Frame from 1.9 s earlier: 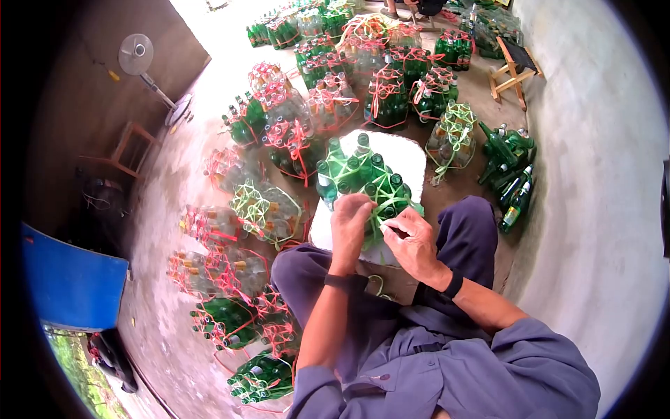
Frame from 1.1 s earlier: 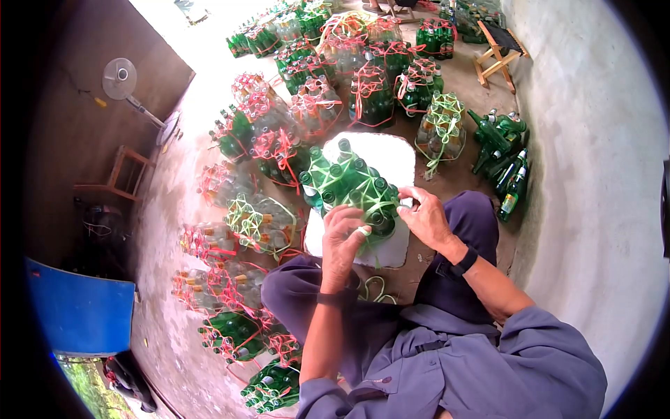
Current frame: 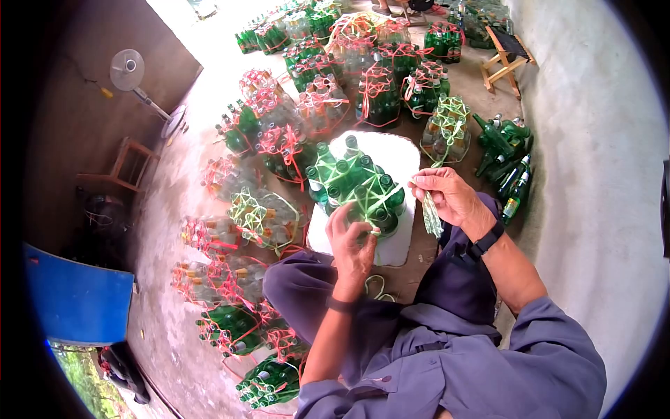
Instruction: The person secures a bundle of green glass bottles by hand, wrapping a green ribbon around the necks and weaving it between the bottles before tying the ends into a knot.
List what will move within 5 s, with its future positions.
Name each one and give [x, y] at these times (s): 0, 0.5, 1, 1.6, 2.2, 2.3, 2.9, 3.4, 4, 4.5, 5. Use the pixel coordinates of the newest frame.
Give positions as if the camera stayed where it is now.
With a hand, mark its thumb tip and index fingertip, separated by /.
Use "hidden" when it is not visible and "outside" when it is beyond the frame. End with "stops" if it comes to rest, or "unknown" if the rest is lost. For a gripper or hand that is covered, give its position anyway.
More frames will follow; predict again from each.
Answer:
light green plastic ribbon: [389, 196] [376, 196] [382, 198] [383, 202] [382, 199] [382, 199] [378, 200] [370, 208] stops
left hand: [377, 233]/[371, 228] [370, 236]/[368, 231] [366, 232]/[368, 231] [379, 227]/[373, 234] [372, 227]/[370, 230] [369, 226]/[371, 230] [370, 232]/[367, 233] [369, 232]/[365, 233] [359, 224]/[364, 229] [363, 224]/[364, 230] [382, 237]/[375, 233]
right hand: [419, 176]/[410, 181] [399, 166]/[389, 165] [417, 170]/[406, 176] [419, 191]/[411, 192] [410, 192]/[403, 196] [402, 195]/[396, 198] [398, 190]/[400, 181] [390, 198]/[387, 196] [385, 199]/[386, 195] [376, 197]/[382, 195] [377, 191]/[377, 189]

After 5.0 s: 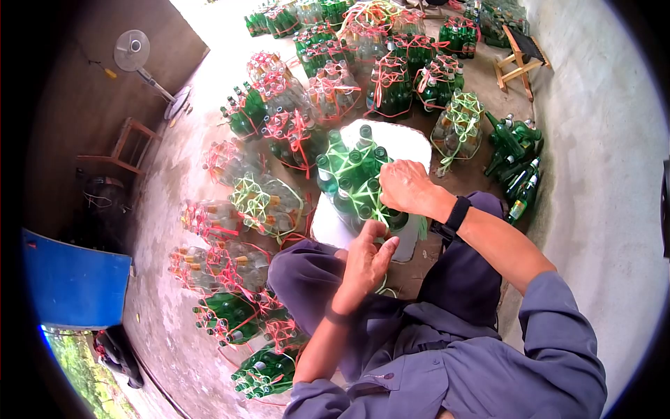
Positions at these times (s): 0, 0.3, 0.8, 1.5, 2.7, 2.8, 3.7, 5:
left hand: [394, 235]/[388, 230] [397, 248]/[390, 230] [371, 199]/[366, 193] [372, 189]/[371, 204] [371, 191]/[375, 201] [372, 192]/[375, 200] [368, 196]/[364, 188] [379, 220]/[372, 203]
right hand: [392, 185]/[391, 183] [389, 188]/[391, 186] [385, 194]/[389, 193] [382, 196]/[389, 194] [385, 194]/[387, 195] [384, 194]/[387, 196] [401, 198]/[403, 195] [382, 204]/[388, 212]

